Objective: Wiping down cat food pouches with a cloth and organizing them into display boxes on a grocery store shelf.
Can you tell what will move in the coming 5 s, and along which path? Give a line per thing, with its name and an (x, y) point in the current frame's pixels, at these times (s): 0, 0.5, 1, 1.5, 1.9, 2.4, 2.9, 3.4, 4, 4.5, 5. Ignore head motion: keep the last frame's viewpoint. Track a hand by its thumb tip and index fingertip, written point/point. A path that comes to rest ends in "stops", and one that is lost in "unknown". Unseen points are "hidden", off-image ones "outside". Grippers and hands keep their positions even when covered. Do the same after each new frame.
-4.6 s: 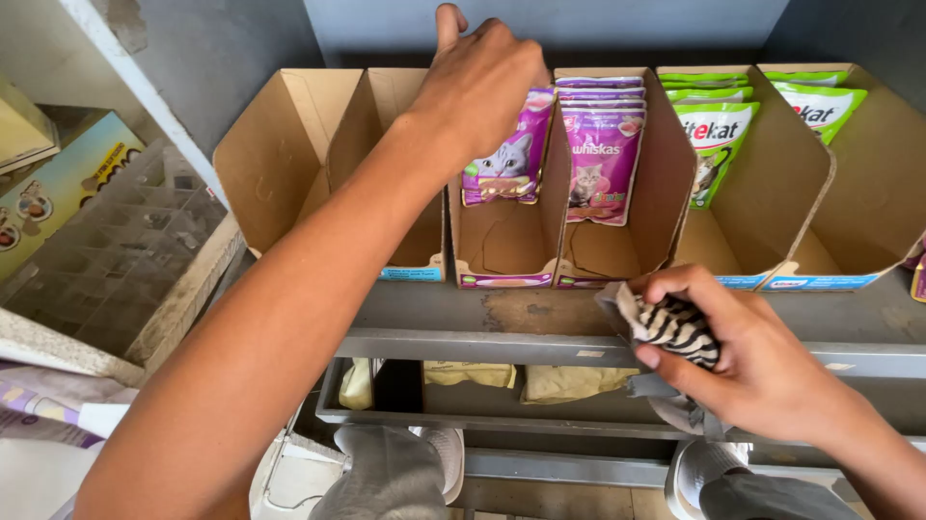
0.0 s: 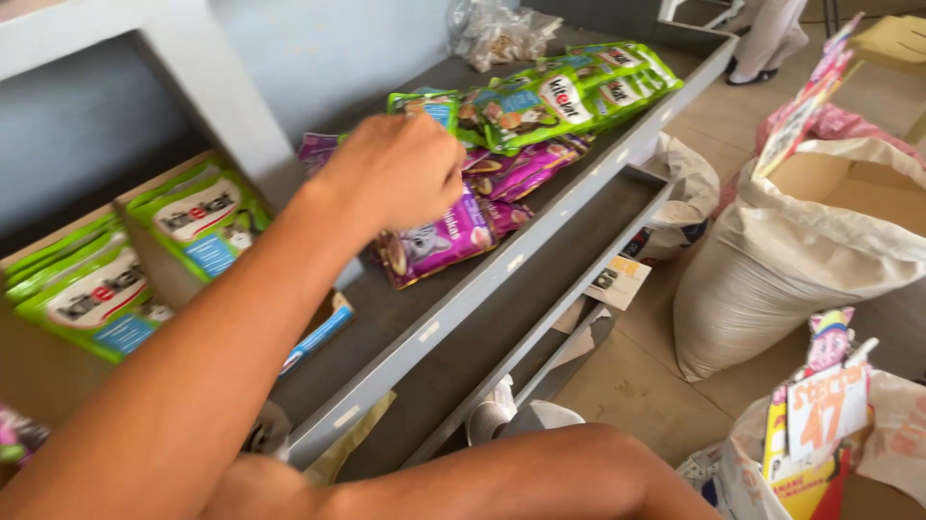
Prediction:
black and white striped cloth: hidden hidden hidden (191, 411) (94, 390) outside outside outside outside outside outside
green Kitekat pouch: (530, 110) (642, 66) (613, 22) outside outside outside outside outside outside outside outside
left hand: (446, 170)/(428, 177) (651, 60)/(617, 36) (585, 31)/outside outside outside outside outside outside outside outside outside

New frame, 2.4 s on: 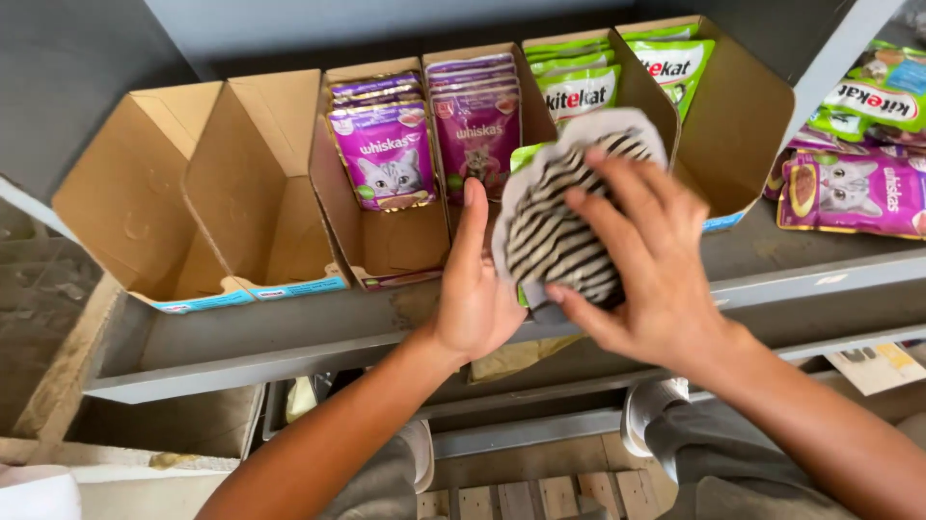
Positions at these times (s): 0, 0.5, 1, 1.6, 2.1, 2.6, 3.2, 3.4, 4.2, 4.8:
black and white striped cloth: (569, 217) (550, 211) (557, 238) (568, 238) (580, 220) (561, 244) (566, 205) (559, 214) (587, 191) (560, 191)
green Kitekat pouch: (527, 217) (545, 196) (565, 172) (557, 176) (524, 219) (567, 167) (514, 170) (544, 154) (534, 146) (527, 140)
left hand: (465, 186)/(571, 170) (446, 189)/(542, 160) (458, 204)/(547, 179) (473, 205)/(563, 180) (480, 211)/(574, 181) (466, 196)/(568, 182) (454, 192)/(554, 167) (444, 191)/(556, 167) (458, 186)/(571, 155) (452, 169)/(563, 144)
right hand: (547, 276)/(566, 194) (517, 281)/(525, 183) (543, 293)/(541, 208) (543, 312)/(534, 225) (552, 282)/(559, 193) (536, 321)/(525, 228) (532, 276)/(542, 185) (534, 279)/(539, 191) (539, 251)/(561, 167) (544, 257)/(551, 172)

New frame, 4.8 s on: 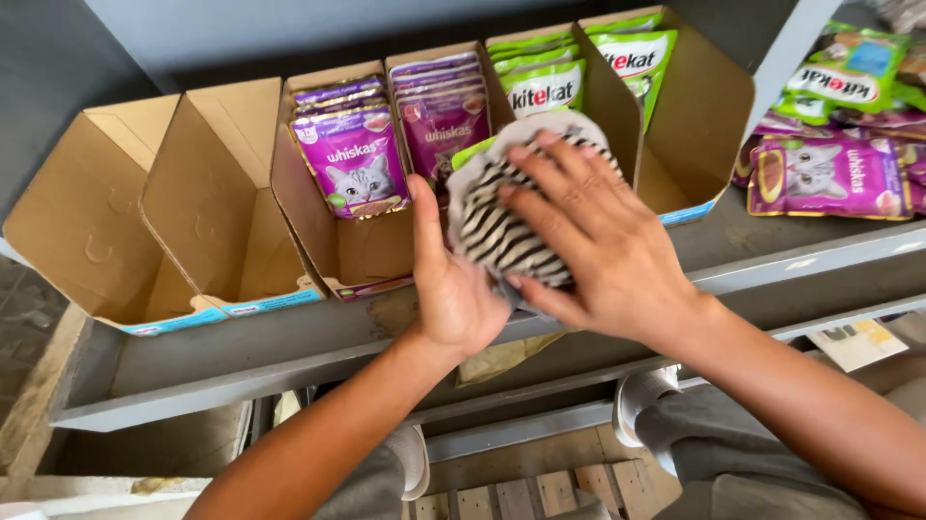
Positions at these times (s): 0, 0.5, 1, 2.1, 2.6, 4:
black and white striped cloth: (521, 202) (522, 210) (531, 199) (519, 234) (538, 209) (551, 217)
green Kitekat pouch: (475, 156) (528, 132) hidden (511, 158) hidden (502, 179)
left hand: (413, 185)/(521, 156) (424, 199)/(527, 169) (425, 199)/(531, 163) (409, 201)/(528, 177) (431, 211)/(531, 171) (425, 198)/(515, 165)
right hand: (510, 267)/(511, 184) (500, 288)/(497, 205) (515, 265)/(508, 182) (513, 301)/(500, 212) (527, 272)/(519, 183) (536, 287)/(530, 199)

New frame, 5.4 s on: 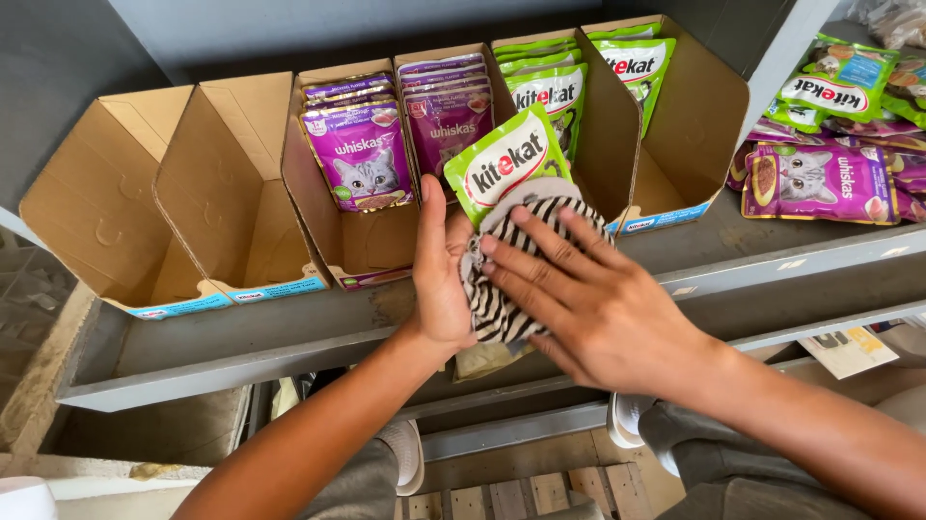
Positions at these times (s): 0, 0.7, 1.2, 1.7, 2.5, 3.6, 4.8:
black and white striped cloth: (528, 263) (531, 268) (552, 258) (563, 236) (594, 207) (593, 201) (514, 222)
green Kitekat pouch: (514, 176) (485, 175) (467, 174) (468, 180) (474, 184) (486, 191) (561, 133)
left hand: (422, 192)/(530, 180) (423, 196)/(469, 165) (413, 189)/(456, 156) (419, 188)/(472, 152) (424, 185)/(490, 146) (429, 187)/(497, 155) (422, 202)/(520, 175)
right hand: (533, 324)/(500, 254) (544, 329)/(507, 254) (549, 326)/(518, 250) (563, 306)/(542, 220) (596, 246)/(596, 172) (611, 243)/(603, 164) (498, 289)/(491, 201)

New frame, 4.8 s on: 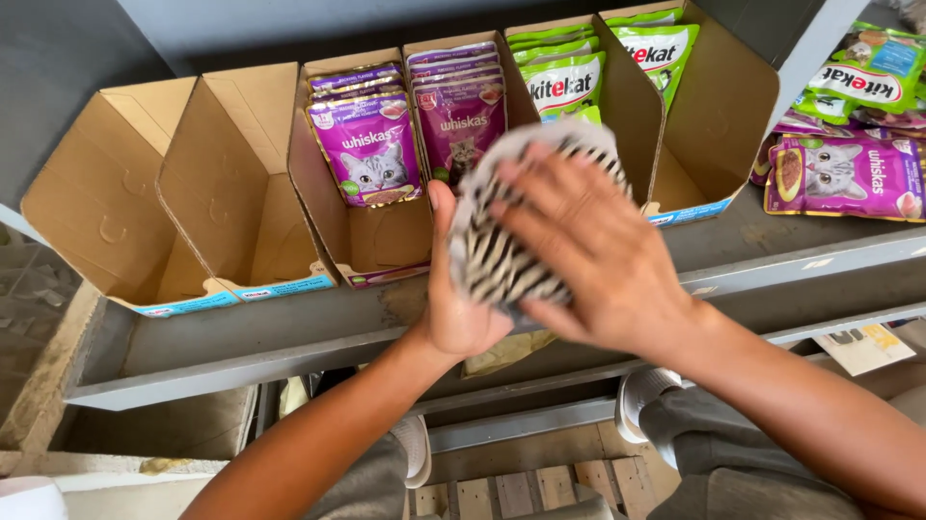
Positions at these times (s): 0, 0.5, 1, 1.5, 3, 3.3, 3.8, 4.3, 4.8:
black and white striped cloth: (528, 214) (665, 197) (745, 123) (538, 188) (546, 195) (554, 191) (514, 248) (539, 205) (519, 248)
green Kitekat pouch: (579, 118) (584, 141) (512, 176) (470, 162) (479, 178) (486, 198) (509, 161) (491, 173) (505, 162)
left hand: (430, 193)/(534, 164) (496, 193)/(472, 102) (464, 177)/(521, 152) (413, 198)/(522, 161) (423, 197)/(536, 156) (417, 195)/(533, 153) (408, 194)/(510, 177) (411, 191)/(527, 166) (404, 190)/(513, 188)
right hand: (510, 285)/(504, 192) (607, 217)/(624, 199) (807, 135)/(758, 108) (503, 273)/(502, 183) (526, 267)/(527, 162) (528, 260)/(531, 157) (519, 314)/(497, 217) (528, 270)/(524, 170) (534, 315)/(494, 226)

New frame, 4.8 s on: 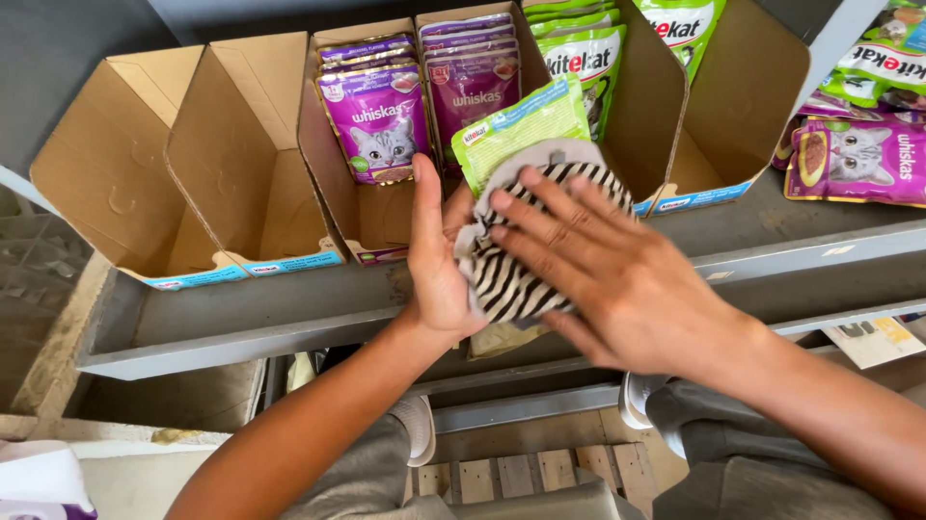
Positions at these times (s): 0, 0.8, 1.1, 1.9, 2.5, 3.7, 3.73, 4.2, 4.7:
black and white striped cloth: (535, 235) (550, 199) (548, 203) (548, 277) (557, 251) (535, 240) (535, 239) (542, 179) (528, 208)
green Kitekat pouch: (524, 144) (501, 150) (501, 133) (500, 151) (474, 151) (518, 143) (518, 141) (483, 175) (541, 114)
left hand: (417, 173)/(531, 173) (417, 171)/(526, 143) (407, 170)/(530, 146) (427, 171)/(482, 133) (404, 168)/(477, 122) (418, 171)/(537, 157) (412, 172)/(533, 156) (409, 176)/(543, 147) (419, 176)/(534, 145)
right hand: (548, 305)/(511, 211) (546, 268)/(538, 169) (546, 276)/(530, 180) (557, 336)/(515, 257) (565, 315)/(530, 229) (527, 315)/(503, 236) (524, 319)/(497, 240) (531, 245)/(523, 152) (517, 276)/(503, 178)

